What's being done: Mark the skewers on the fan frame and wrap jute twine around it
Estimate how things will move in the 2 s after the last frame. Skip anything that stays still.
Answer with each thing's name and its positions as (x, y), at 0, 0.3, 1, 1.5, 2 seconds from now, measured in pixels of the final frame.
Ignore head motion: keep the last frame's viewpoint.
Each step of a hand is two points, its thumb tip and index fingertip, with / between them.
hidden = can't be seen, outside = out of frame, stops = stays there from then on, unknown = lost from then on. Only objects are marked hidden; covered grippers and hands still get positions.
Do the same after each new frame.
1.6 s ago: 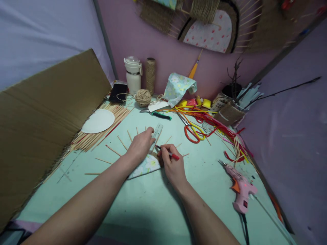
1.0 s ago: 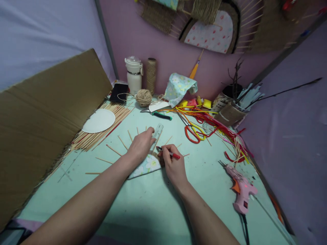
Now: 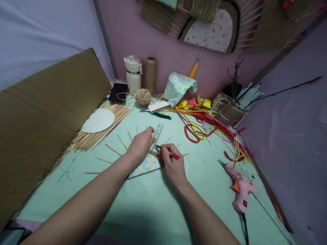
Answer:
clear plastic ruler: (156, 136) (156, 136) (134, 113) (161, 137) (168, 142)
red marker pen: (169, 152) (171, 152) (179, 151) (184, 148) (186, 149)
left hand: (153, 138)/(154, 133) (154, 137)/(154, 133) (134, 115)/(129, 115) (160, 138)/(158, 136) (166, 139)/(166, 137)
right hand: (164, 146)/(161, 151) (166, 145)/(163, 149) (173, 146)/(169, 144) (173, 144)/(175, 142) (176, 144)/(175, 145)

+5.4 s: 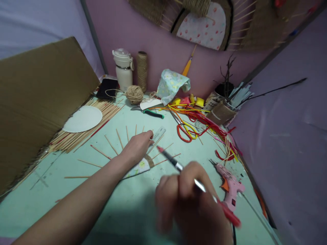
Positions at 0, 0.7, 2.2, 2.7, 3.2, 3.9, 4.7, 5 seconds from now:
clear plastic ruler: (156, 140) (155, 140) (155, 140) (155, 139) (155, 140) (155, 140) (153, 133) (155, 137)
red marker pen: (198, 185) (169, 156) (168, 155) (168, 155) (168, 156) (170, 154) (173, 153) (163, 156)
left hand: (152, 140)/(151, 141) (152, 141)/(152, 141) (152, 141)/(151, 141) (152, 141)/(152, 141) (152, 140)/(152, 141) (152, 141)/(152, 141) (152, 132)/(150, 132) (153, 138)/(153, 137)
right hand: (190, 171)/(173, 178) (164, 150)/(160, 153) (162, 150)/(158, 154) (163, 150)/(159, 154) (162, 150)/(159, 154) (165, 149)/(161, 153) (166, 150)/(162, 146) (156, 157)/(152, 154)

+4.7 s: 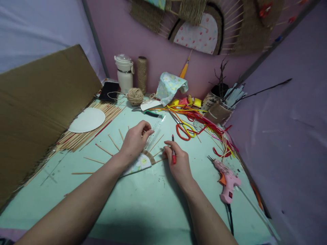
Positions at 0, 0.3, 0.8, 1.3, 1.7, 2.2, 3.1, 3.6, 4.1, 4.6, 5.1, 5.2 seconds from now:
clear plastic ruler: (154, 131) (156, 136) (157, 140) stops
red marker pen: (173, 150) (164, 153) (167, 153) (157, 161) (157, 161) (158, 161) (162, 159) (172, 153) (169, 153) stops
left hand: (153, 131)/(151, 131) (154, 136)/(154, 136) (153, 139)/(154, 138) (152, 139)/(154, 138) stops
right hand: (166, 147)/(163, 144) (157, 154)/(153, 152) (159, 153)/(156, 152) (152, 163)/(146, 161) (151, 164)/(146, 160) (152, 164)/(147, 160) (155, 159)/(152, 158) (170, 146)/(160, 149) (167, 147)/(158, 150) stops

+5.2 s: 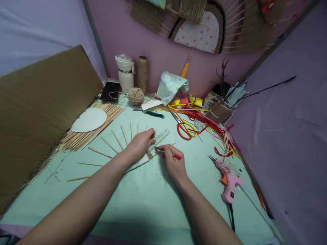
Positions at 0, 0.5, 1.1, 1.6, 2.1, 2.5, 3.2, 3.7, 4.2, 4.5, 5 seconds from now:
clear plastic ruler: (158, 140) (158, 140) (158, 140) (158, 141) (147, 116) (155, 132) (157, 140) (157, 140) (157, 139) stops
red marker pen: (169, 153) (169, 153) (169, 153) (170, 154) (171, 150) (166, 150) (169, 152) (162, 158) (165, 156) (169, 154) (171, 152)
left hand: (154, 140)/(153, 139) (155, 140)/(154, 140) (154, 140)/(153, 140) (155, 140)/(154, 140) (145, 120)/(139, 119) (153, 130)/(151, 128) (155, 137)/(153, 137) stops
right hand: (166, 147)/(157, 147) (166, 146)/(157, 147) (166, 146)/(157, 148) (167, 145)/(158, 149) (166, 145)/(162, 143) (162, 148)/(157, 143) (163, 148)/(159, 145) (156, 156)/(151, 152) (159, 153)/(154, 150) (163, 149)/(159, 147) (165, 146)/(160, 148)

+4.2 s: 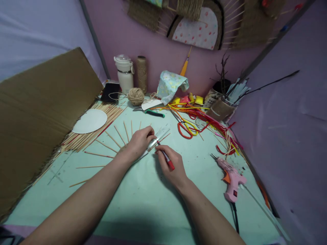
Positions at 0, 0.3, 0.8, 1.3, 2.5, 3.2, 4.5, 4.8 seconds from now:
red marker pen: (165, 155) (169, 153) (172, 151) (170, 150) stops
right hand: (160, 153)/(154, 150) (163, 149)/(159, 147) (165, 145)/(160, 148) stops

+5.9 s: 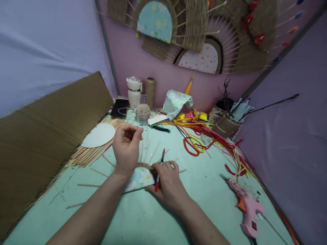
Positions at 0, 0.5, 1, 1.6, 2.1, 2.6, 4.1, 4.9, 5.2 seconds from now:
clear plastic ruler: (144, 121) (138, 121) (148, 141) (147, 141) (150, 149) (148, 151) (148, 153) (147, 151) (144, 154)
red marker pen: (160, 170) (176, 176) (186, 183) (175, 179) (178, 180) (178, 180) (173, 162) stops
floral fan frame with skewers: (138, 177) (154, 173) (162, 179) (161, 177) (165, 178) stops
left hand: (143, 128)/(137, 130) (138, 126)/(132, 127) (147, 134)/(145, 133) (148, 140)/(147, 142) (153, 153)/(150, 152) (153, 157)/(150, 156) (153, 158)/(151, 158) (151, 155)/(149, 156) (148, 158)/(146, 158)
right hand: (147, 185)/(151, 171) (163, 189)/(169, 179) (171, 200)/(180, 185) (168, 193)/(167, 169) (174, 192)/(171, 174) (174, 192)/(171, 176) (169, 157)/(167, 159) stops

